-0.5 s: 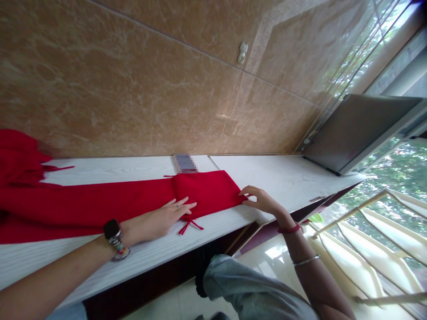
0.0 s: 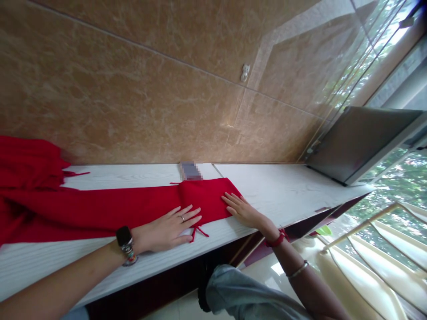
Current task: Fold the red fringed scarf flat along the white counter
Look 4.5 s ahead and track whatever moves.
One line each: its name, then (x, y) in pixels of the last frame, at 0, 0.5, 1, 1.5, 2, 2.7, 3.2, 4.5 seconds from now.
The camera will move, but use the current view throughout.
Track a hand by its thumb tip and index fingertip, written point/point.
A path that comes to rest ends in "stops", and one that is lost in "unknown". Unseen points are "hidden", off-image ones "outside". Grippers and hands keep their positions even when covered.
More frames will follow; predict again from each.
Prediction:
red fringed scarf: (123, 208) (126, 206) (126, 205) (126, 213) (121, 210) (125, 206) (127, 207) (131, 202)
left hand: (193, 240)/(202, 219) (161, 225)/(161, 206) (152, 236)/(158, 212) (107, 236)/(115, 229) (101, 230)/(109, 221) (108, 229)/(120, 219) (103, 224)/(116, 220) (134, 219)/(138, 218)
right hand: (226, 210)/(220, 198) (194, 200)/(189, 192) (195, 199)/(191, 186) (155, 235)/(153, 214) (160, 216)/(146, 206) (167, 214)/(163, 215) (175, 211)/(170, 213) (181, 208)/(179, 209)

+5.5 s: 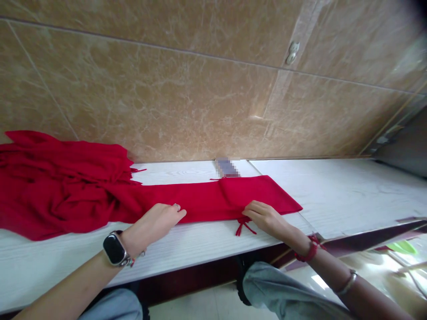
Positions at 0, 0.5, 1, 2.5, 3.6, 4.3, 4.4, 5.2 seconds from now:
red fringed scarf: (184, 201) (183, 199) (187, 201) (183, 200) (182, 202) (170, 199) stops
left hand: (173, 216)/(182, 219) (224, 222)/(233, 217) unknown
right hand: (248, 215)/(243, 217) (247, 216)/(241, 217) (248, 216)/(242, 219) (244, 224)/(229, 214) (208, 225)/(196, 222) (183, 214)/(173, 208) (184, 212)/(173, 207) (177, 215)/(175, 216)

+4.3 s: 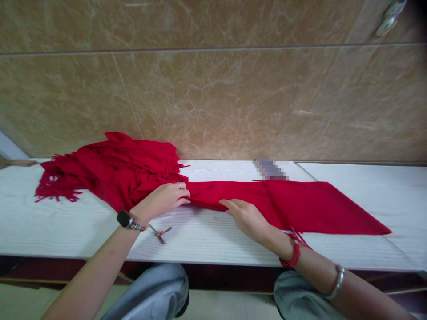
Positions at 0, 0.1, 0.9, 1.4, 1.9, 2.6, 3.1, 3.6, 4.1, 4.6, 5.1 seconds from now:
red fringed scarf: (217, 194) (217, 195) (218, 193) (218, 196) (216, 197) (216, 200) (216, 201) (220, 199) (218, 202) (225, 196) (230, 196)
left hand: (187, 199)/(187, 199) (185, 195)/(186, 196) (197, 198)/(198, 200) (171, 203)/(176, 204) (131, 173)/(137, 168) (61, 151)/(69, 143) unknown
right hand: (230, 210)/(219, 202) (231, 208)/(219, 201) (225, 209)/(222, 210) (228, 210)/(226, 213) (230, 212)/(222, 211) (227, 215)/(221, 219) (227, 215)/(219, 216) (228, 213)/(221, 216) (233, 211)/(227, 214) (248, 207)/(238, 196) (252, 211)/(247, 209)

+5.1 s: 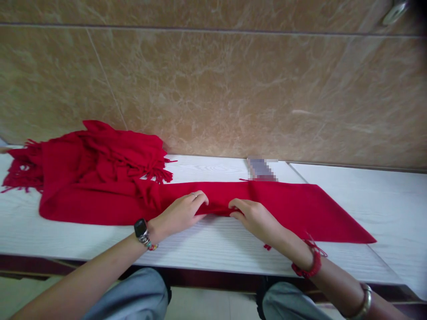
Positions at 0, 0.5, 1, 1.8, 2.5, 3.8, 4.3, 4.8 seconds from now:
left hand: (204, 211)/(207, 208) (212, 228)/(219, 215) (207, 206)/(216, 198) (209, 212)/(216, 200) (189, 201)/(191, 198) (217, 233)/(218, 209) (209, 215)/(212, 209) (209, 205)/(207, 206)
right hand: (233, 213)/(228, 210) (233, 228)/(228, 228) (232, 230)/(229, 232) (241, 222)/(234, 206) (241, 224)/(232, 206) (234, 220)/(227, 220) (233, 211)/(231, 210) (234, 206)/(234, 210)

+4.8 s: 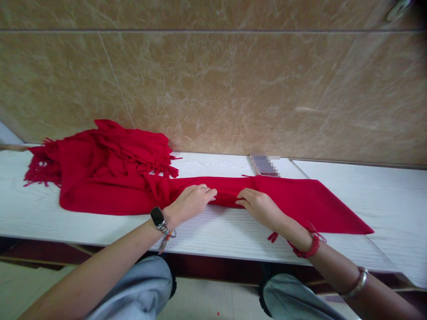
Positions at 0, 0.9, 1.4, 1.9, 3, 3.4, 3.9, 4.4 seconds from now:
left hand: (214, 198)/(212, 199) (219, 234)/(224, 221) (220, 230)/(224, 223) (219, 230)/(222, 222) (228, 229)/(232, 220) (239, 235)/(242, 219) (242, 241)/(252, 221) (222, 215)/(227, 202)
right hand: (237, 200)/(237, 203) (227, 190)/(222, 186) (222, 182)/(222, 181) (223, 180)/(223, 182) (242, 184)/(241, 185) (241, 182)/(241, 182) (241, 177)/(241, 177) (232, 194)/(228, 183)

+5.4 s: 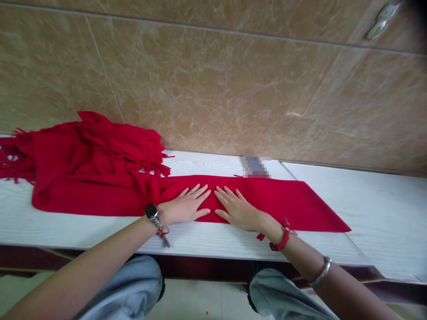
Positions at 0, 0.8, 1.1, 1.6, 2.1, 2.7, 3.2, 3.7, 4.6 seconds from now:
red fringed scarf: (207, 197) (205, 199) (205, 198) (205, 198) (201, 198) (196, 198) stops
left hand: (210, 211)/(210, 191) (209, 206)/(210, 193) (209, 201)/(206, 188) (197, 199)/(196, 185) unknown
right hand: (215, 212)/(212, 193) (216, 201)/(217, 185) (216, 203)/(216, 187) (214, 205)/(218, 186) unknown

